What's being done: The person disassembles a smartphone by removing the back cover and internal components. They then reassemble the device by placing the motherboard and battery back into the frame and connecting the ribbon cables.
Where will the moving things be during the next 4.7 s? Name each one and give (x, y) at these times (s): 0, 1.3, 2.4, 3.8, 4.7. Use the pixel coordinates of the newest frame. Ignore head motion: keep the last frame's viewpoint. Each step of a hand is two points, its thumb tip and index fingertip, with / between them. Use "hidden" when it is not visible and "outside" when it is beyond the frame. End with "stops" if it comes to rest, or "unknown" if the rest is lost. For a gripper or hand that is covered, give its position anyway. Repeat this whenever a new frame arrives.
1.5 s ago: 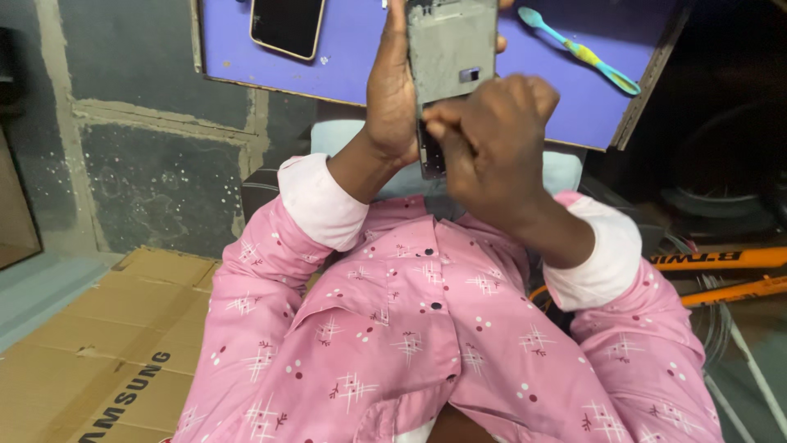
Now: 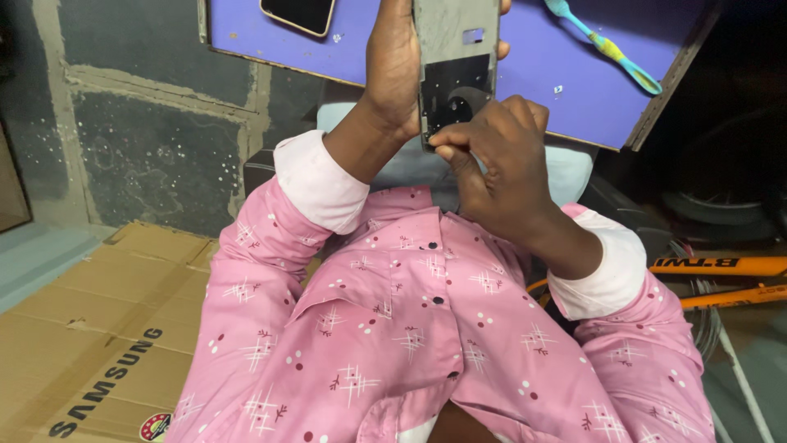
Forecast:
grey smartphone frame: (457, 43) (461, 49) (500, 46) (510, 60) (510, 63)
left hand: outside outside outside outside outside/(569, 4)
right hand: (437, 151)/(439, 141) (443, 147)/(442, 141) (468, 123)/(483, 114) (471, 197)/(474, 197) (435, 196)/(453, 185)

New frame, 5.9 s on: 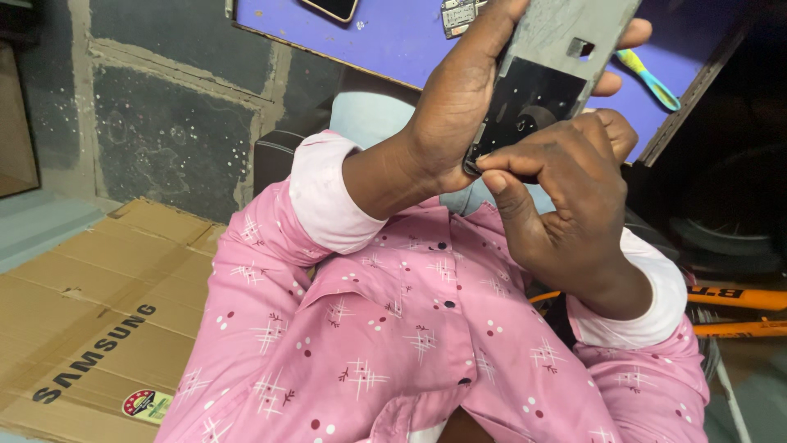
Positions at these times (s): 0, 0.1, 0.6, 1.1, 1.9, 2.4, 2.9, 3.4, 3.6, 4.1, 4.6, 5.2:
grey smartphone frame: (553, 55) (553, 55) (552, 54) (557, 57) (551, 51) (552, 52) (549, 51) (565, 61) (565, 65) (564, 72) (563, 71) (557, 67)
left hand: outside/(606, 11) outside/(606, 13) outside/(599, 18) outside/(619, 25) outside/(608, 13) outside/(604, 13) outside/(603, 14) (538, 7)/(601, 64) (535, 7)/(574, 71) (541, 13)/(574, 94) (535, 17)/(592, 62) (531, 14)/(595, 46)
right hand: (483, 175)/(494, 165) (481, 173)/(490, 162) (486, 170)/(489, 164) (482, 160)/(493, 160) (470, 162)/(481, 160) (480, 158)/(485, 156) (472, 153)/(485, 152) (482, 150)/(479, 154) (484, 156)/(483, 155) (489, 152)/(491, 155) (489, 163)/(494, 162) (475, 159)/(487, 159)

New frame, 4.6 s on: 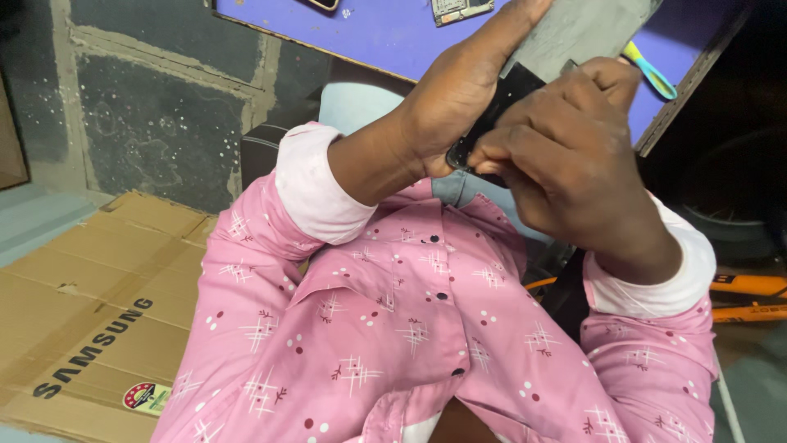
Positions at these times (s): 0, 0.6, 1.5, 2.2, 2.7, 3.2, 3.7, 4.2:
grey smartphone frame: (556, 54) (549, 51) (546, 56) (552, 55) (538, 44) (520, 18) (587, 148) (547, 30)
left hand: outside/(585, 44) outside/(588, 28) outside/(605, 37) outside/(603, 32) outside/(587, 18) outside/(566, 6) (484, 23)/(662, 80) outside
right hand: (480, 152)/(486, 151) (466, 148)/(478, 149) (477, 165)/(499, 161) (464, 170)/(483, 163) (476, 171)/(496, 164) (558, 170)/(587, 181) (659, 121)/(688, 108) (625, 115)/(639, 90)

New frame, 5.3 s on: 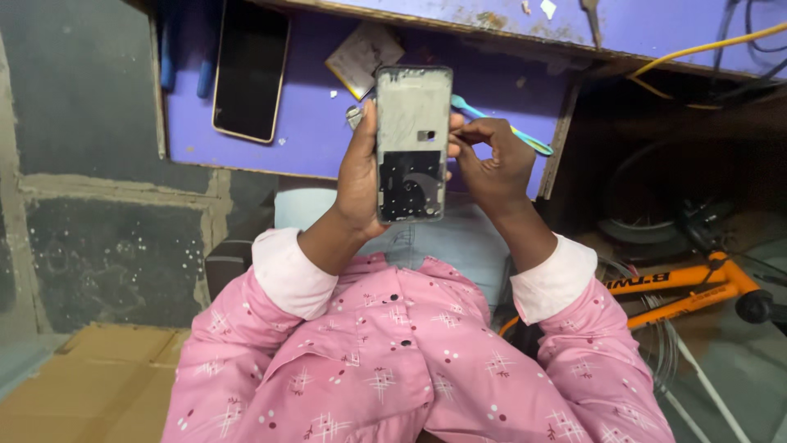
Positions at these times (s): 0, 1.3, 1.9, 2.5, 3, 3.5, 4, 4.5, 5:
grey smartphone frame: (412, 144) (356, 122) (324, 109) (390, 126) (401, 142) (416, 130) (461, 134) (463, 101) (411, 140)
phone motherboard: (355, 117) (355, 117) (355, 117) (447, 146) (514, 123) (512, 96) (526, 125) (480, 181) (449, 219)
small thin metal blade: (456, 134) (457, 124) (461, 116) (466, 109) hidden hidden hidden hidden hidden
left hand: (363, 99)/(442, 96) (319, 84)/(375, 85) (301, 72)/(333, 72) (386, 105)/(402, 96) (366, 98)/(417, 103) (381, 111)/(437, 106) (446, 181)/(448, 100) (355, 175)/(342, 53) (332, 108)/(406, 68)
right hand: (450, 136)/(468, 129) (448, 137)/(462, 111) (379, 141)/(421, 89) (441, 150)/(445, 125) (511, 122)/(524, 105) (504, 118)/(534, 87) (533, 128)/(504, 107) (539, 130)/(517, 105) (476, 192)/(466, 171)

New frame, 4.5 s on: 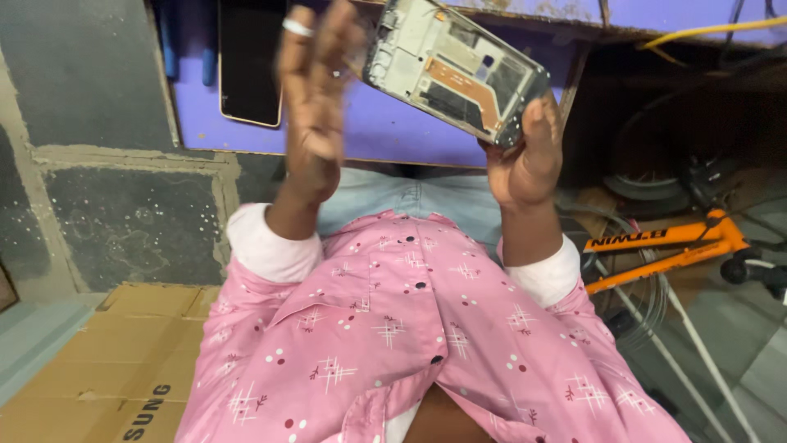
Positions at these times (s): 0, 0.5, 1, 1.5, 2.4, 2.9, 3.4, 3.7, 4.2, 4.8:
grey smartphone frame: (455, 71) (396, 115) (423, 138) (418, 129) (393, 136) (383, 152) (395, 146) (397, 149) (401, 148) (403, 146)
phone motherboard: (471, 159) (445, 194) (521, 151) (501, 95) (455, 101) (447, 139) (466, 76) (421, 93) (415, 108) (413, 111)
left hand: (329, 156)/(317, 15) (309, 77)/(392, 33) (361, 80)/(442, 57) (371, 62)/(452, 78) (338, 70)/(425, 85) (321, 73)/(416, 99) (354, 80)/(439, 108) (354, 77)/(440, 102) (359, 77)/(441, 105) (363, 78)/(441, 109)
right hand: (534, 108)/(513, 78) (467, 170)/(458, 147) (537, 157)/(576, 117) (512, 92)/(543, 42) (501, 103)/(484, 72) (439, 122)/(439, 100) (478, 101)/(502, 78) (453, 105)/(470, 87) (447, 115)/(463, 98) (440, 113)/(453, 100)

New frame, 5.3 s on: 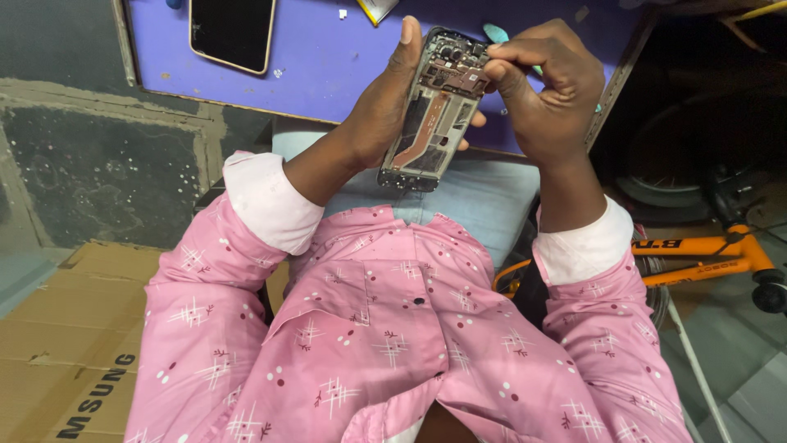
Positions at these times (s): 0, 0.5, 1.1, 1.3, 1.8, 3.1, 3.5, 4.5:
left hand: (402, 16)/(486, 64) (443, 54)/(475, 57) (439, 57)/(473, 54) (437, 53)/(472, 49) (433, 59)/(467, 57) (443, 81)/(468, 32) (450, 79)/(468, 36) (443, 58)/(464, 37)
right hand: (485, 70)/(495, 54) (483, 70)/(497, 50) (477, 102)/(510, 37) (455, 121)/(503, 38) (460, 102)/(497, 40) (469, 95)/(501, 66) (469, 94)/(497, 66) (462, 94)/(486, 62)

